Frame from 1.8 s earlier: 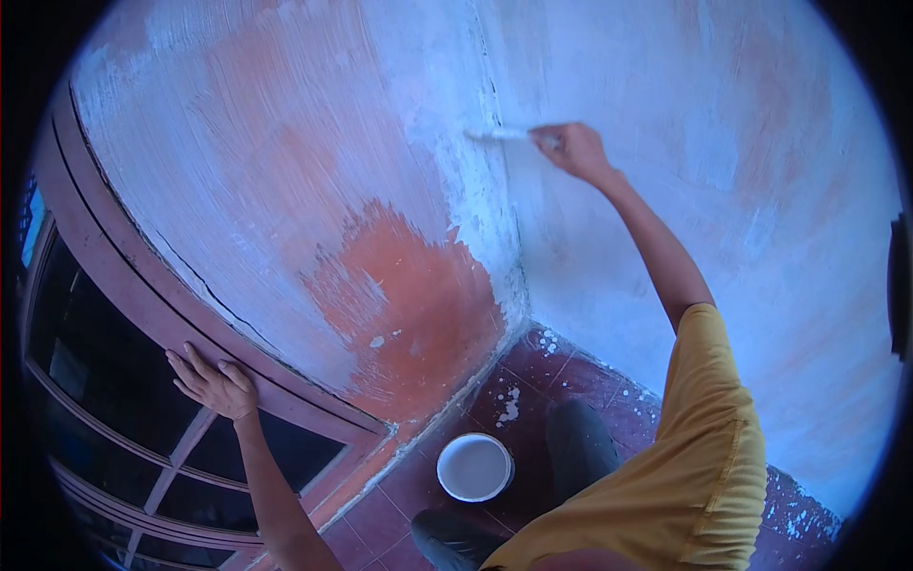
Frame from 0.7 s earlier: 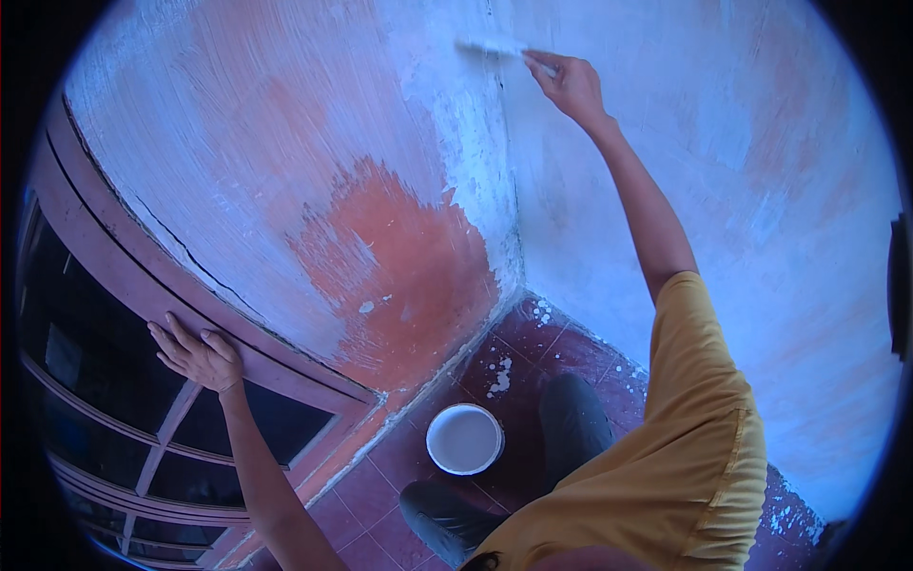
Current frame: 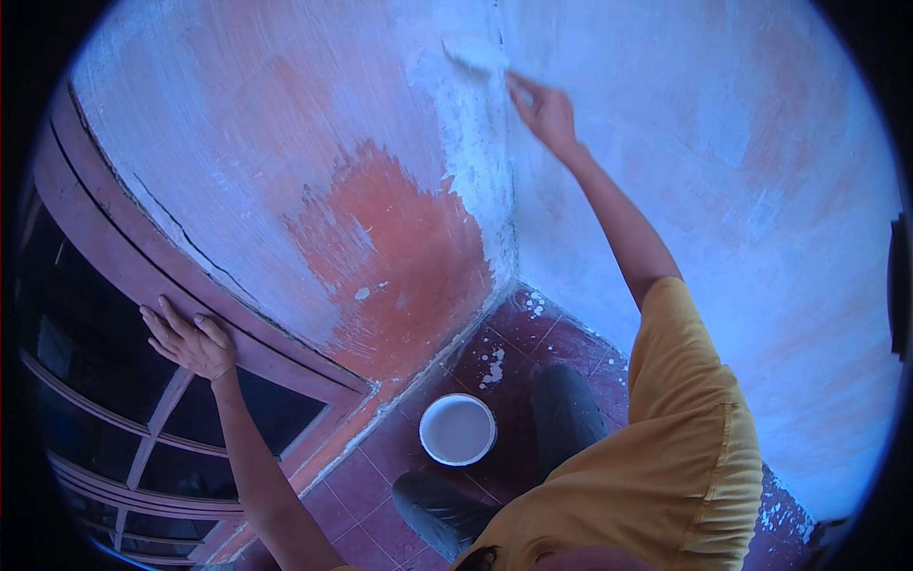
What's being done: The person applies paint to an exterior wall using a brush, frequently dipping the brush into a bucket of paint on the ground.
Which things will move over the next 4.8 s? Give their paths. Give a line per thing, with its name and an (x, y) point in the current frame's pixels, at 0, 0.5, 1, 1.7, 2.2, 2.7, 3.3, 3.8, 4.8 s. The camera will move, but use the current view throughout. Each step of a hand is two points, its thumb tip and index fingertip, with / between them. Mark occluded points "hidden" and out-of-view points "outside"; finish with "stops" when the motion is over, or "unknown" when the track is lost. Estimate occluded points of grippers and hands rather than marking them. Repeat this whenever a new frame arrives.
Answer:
wide white paintbrush: (491, 64) (472, 68) (472, 188) (478, 229) (461, 196) (473, 101) (410, 179) (439, 245) (448, 311)
right hand: (513, 86)/(512, 72) (496, 87)/(496, 78) (493, 185)/(497, 184) (492, 227)/(494, 221) (480, 220)/(473, 199) (448, 106)/(448, 89) (431, 178)/(432, 166) (458, 266)/(449, 248) (459, 322)/(454, 310)

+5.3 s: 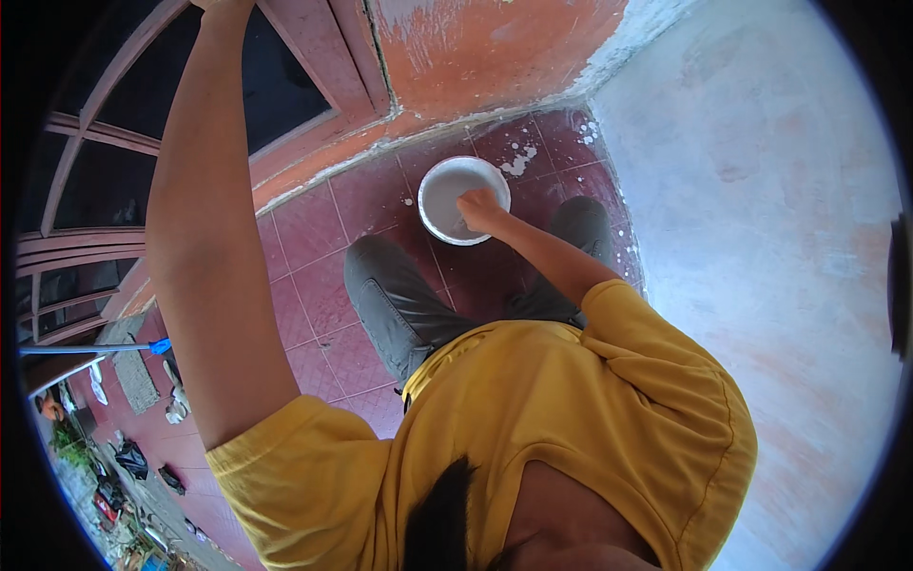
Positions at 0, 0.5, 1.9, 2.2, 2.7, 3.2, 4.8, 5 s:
wide white paintbrush: (462, 220) (479, 195) (461, 210) (462, 207) (472, 212) (491, 201) (499, 173) (513, 148)
right hand: (470, 212)/(470, 208) (496, 196)/(497, 193) (463, 211)/(471, 206) (475, 208)/(474, 206) (493, 214)/(491, 213) (517, 215)/(514, 207) (537, 182)/(535, 196) (555, 157)/(552, 172)

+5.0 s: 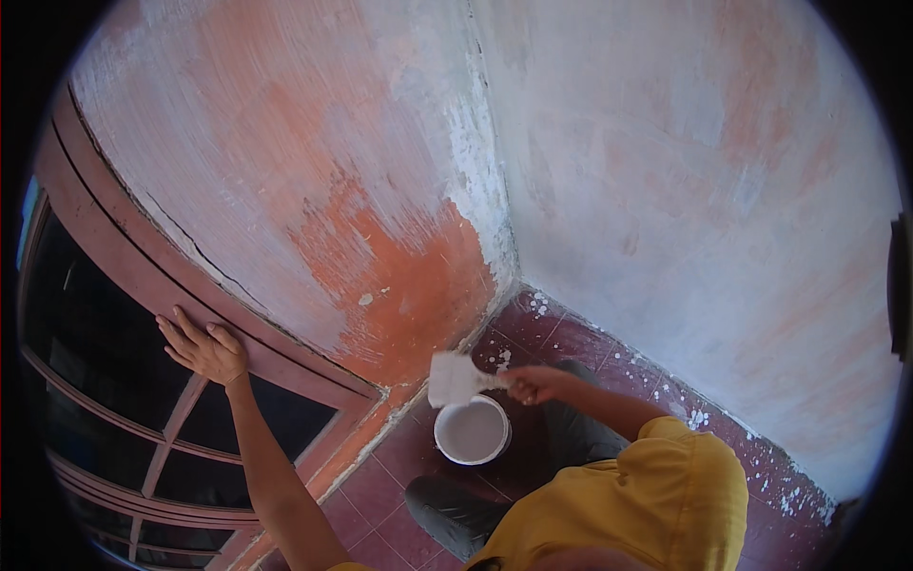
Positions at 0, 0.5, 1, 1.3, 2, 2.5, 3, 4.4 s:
wide white paintbrush: (468, 380) (514, 63) (506, 174) (484, 47) (515, 192) (463, 59) (482, 172) (480, 71)
right hand: (501, 365)/(506, 376) (531, 86)/(525, 84) (531, 166)/(532, 159) (511, 48)/(511, 37) (529, 175)/(532, 169) (489, 70)/(493, 57) (505, 169)/(509, 164) (501, 62)/(502, 54)

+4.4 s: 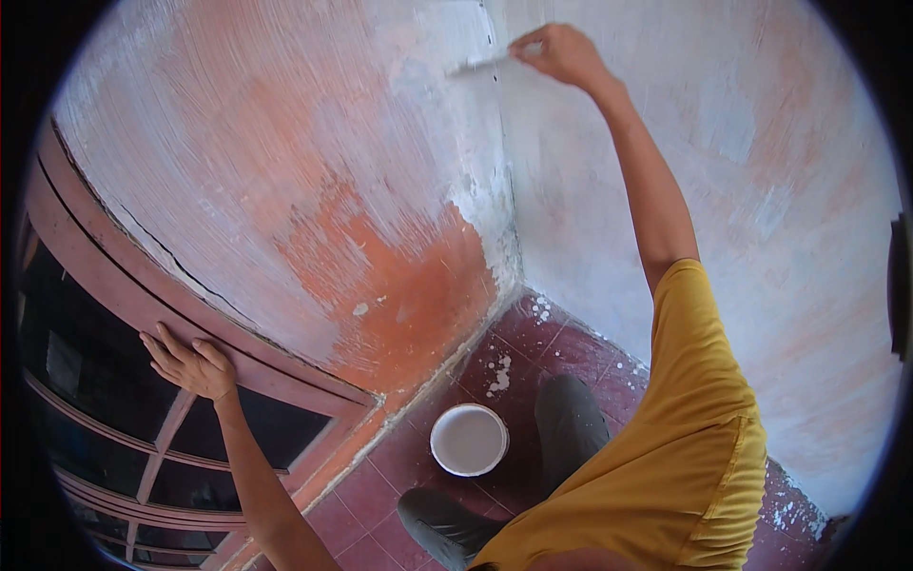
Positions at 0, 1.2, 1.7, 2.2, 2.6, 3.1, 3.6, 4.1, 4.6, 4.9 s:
wide white paintbrush: (492, 61) outside (501, 20) (514, 139) (514, 122) (472, 66) (513, 179) (481, 41) (495, 182) outside
right hand: (517, 53)/(518, 45) outside (520, 35)/(513, 15) (532, 180)/(524, 145) (527, 135)/(523, 120) (493, 89)/(492, 64) (539, 178)/(528, 167) (506, 76)/(502, 58) (521, 184)/(516, 176) (497, 19)/(494, 1)

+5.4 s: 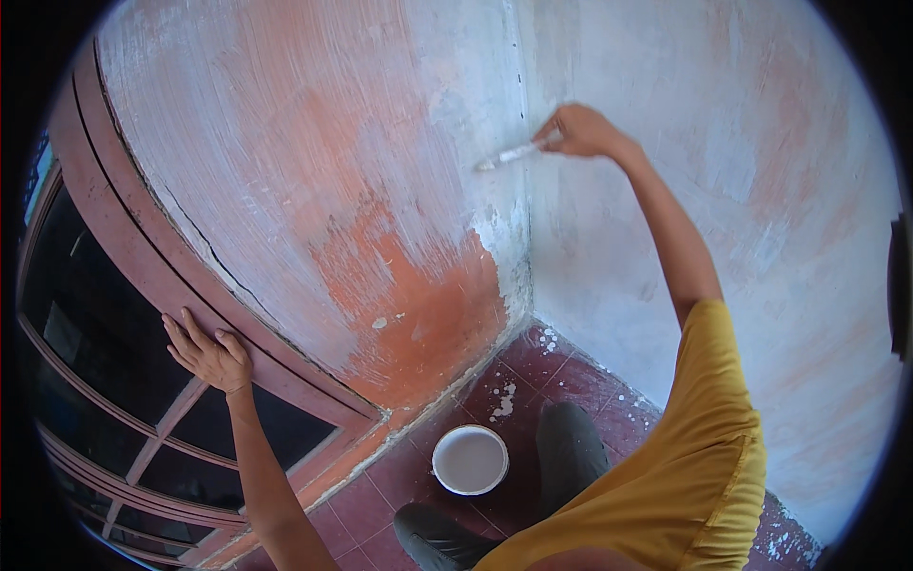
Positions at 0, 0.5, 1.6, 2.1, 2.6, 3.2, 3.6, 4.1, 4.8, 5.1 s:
wide white paintbrush: (515, 153) (498, 92) (476, 15) (480, 134) (489, 207) (501, 191) (508, 182) (524, 157) (535, 224) (529, 150)
right hand: (546, 138)/(539, 127) (526, 96)/(520, 78) (492, 37)/(493, 17) (507, 128)/(505, 118) (517, 222)/(508, 201) (526, 61)/(525, 48) (531, 205)/(526, 184) (547, 158)/(544, 146) (554, 239)/(550, 224) (553, 145)/(548, 134)

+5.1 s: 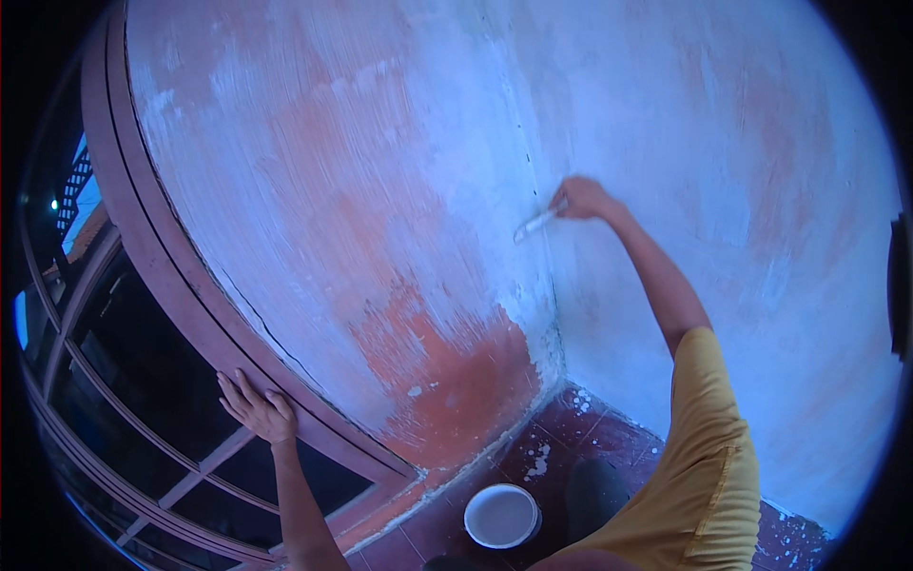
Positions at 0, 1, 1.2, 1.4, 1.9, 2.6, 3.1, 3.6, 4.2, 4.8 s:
wide white paintbrush: (539, 221) (523, 172) (552, 226) (506, 75) (490, 56) (481, 14) (524, 172) (492, 64) outside outside
right hand: (560, 214)/(555, 204) (545, 192)/(541, 175) (570, 227)/(565, 211) (529, 82)/(530, 69) (519, 47)/(515, 37) (499, 21)/(499, 9) (551, 165)/(547, 154) (510, 77)/(511, 65) outside (510, 7)/(504, 0)

